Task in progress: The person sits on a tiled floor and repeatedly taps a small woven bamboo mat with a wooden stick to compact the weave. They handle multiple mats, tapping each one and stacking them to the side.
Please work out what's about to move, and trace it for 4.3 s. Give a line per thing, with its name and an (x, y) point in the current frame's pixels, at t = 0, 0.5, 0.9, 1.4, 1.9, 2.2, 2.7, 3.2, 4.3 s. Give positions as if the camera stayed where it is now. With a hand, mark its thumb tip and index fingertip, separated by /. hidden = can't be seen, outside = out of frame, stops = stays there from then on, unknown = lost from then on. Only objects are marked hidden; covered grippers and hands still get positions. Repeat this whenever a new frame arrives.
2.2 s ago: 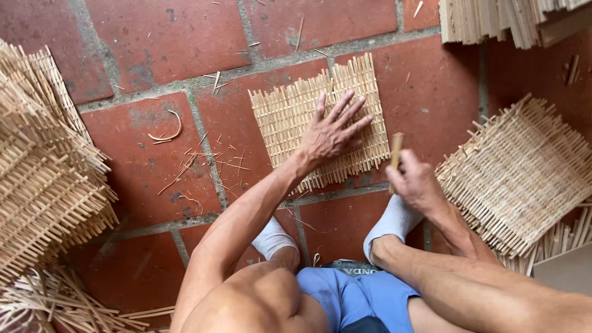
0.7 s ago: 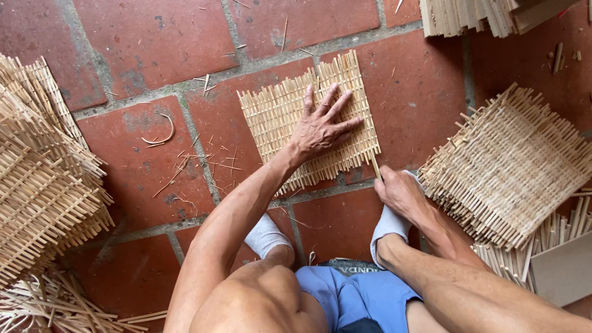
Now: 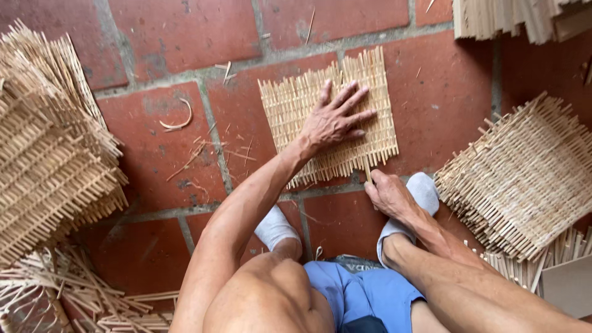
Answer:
flat wooden stick: (370, 179) (357, 183) (357, 184) (357, 190) (376, 166) (361, 172) (361, 183) (351, 183) (373, 149)
small woven bamboo mat: (329, 118) (332, 116) (333, 116) (331, 112) (324, 97) (323, 98) (323, 96) (324, 96) (320, 99)
left hand: (365, 136)/(377, 110) (353, 136)/(362, 106) (353, 136)/(364, 106) (346, 125)/(346, 91) (342, 132)/(341, 103) (342, 129)/(343, 101) (339, 129)/(339, 100) (334, 135)/(331, 102) (343, 122)/(345, 94)
right hand: (369, 184)/(376, 188) (354, 188)/(362, 187) (352, 184)/(360, 186) (356, 197)/(361, 199) (379, 172)/(379, 164) (364, 177)/(370, 179) (362, 187)/(370, 191) (350, 185)/(358, 185) (369, 149)/(376, 150)

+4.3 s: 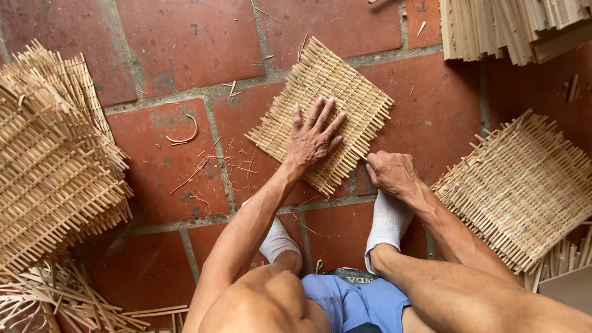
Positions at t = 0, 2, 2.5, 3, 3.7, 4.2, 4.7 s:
flat wooden stick: (371, 164) hidden hidden hidden (349, 49) (348, 38) (334, 56)
small woven bamboo mat: (320, 117) hidden hidden (501, 186) stops
small woven bamboo mat: (42, 185) (0, 159) outside (261, 106) (325, 123) stops
left hand: (342, 138)/(343, 112) outside outside (188, 141)/(181, 126) (359, 172)/(362, 136) (357, 173)/(360, 138) (356, 169)/(356, 133)

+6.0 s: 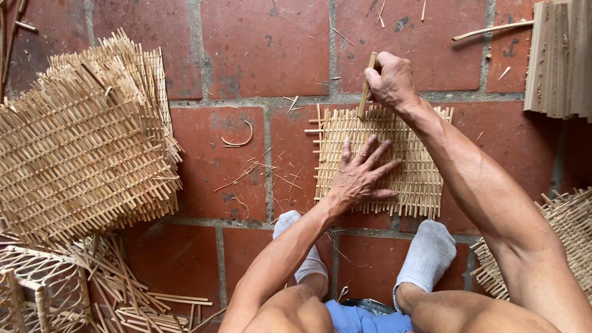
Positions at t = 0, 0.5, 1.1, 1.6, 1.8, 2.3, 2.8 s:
flat wooden stick: (366, 85) (369, 70) (419, 57) (421, 87) (486, 108) (431, 222) (430, 216)
small woven bamboo mat: (381, 161) (381, 160) (379, 159) (377, 159) (377, 154) (372, 149) (372, 148)
left hand: (395, 196)/(399, 159) (395, 196)/(399, 157) (398, 200)/(401, 161) (408, 196)/(415, 161) (409, 182)/(414, 152) (419, 174)/(433, 150) (420, 168)/(431, 143)
right hand: (369, 65)/(373, 73) (372, 54)/(373, 65) (421, 42)/(418, 52) (435, 66)/(434, 76) (480, 109)/(478, 113) (429, 220)/(435, 231) (429, 217)/(432, 223)

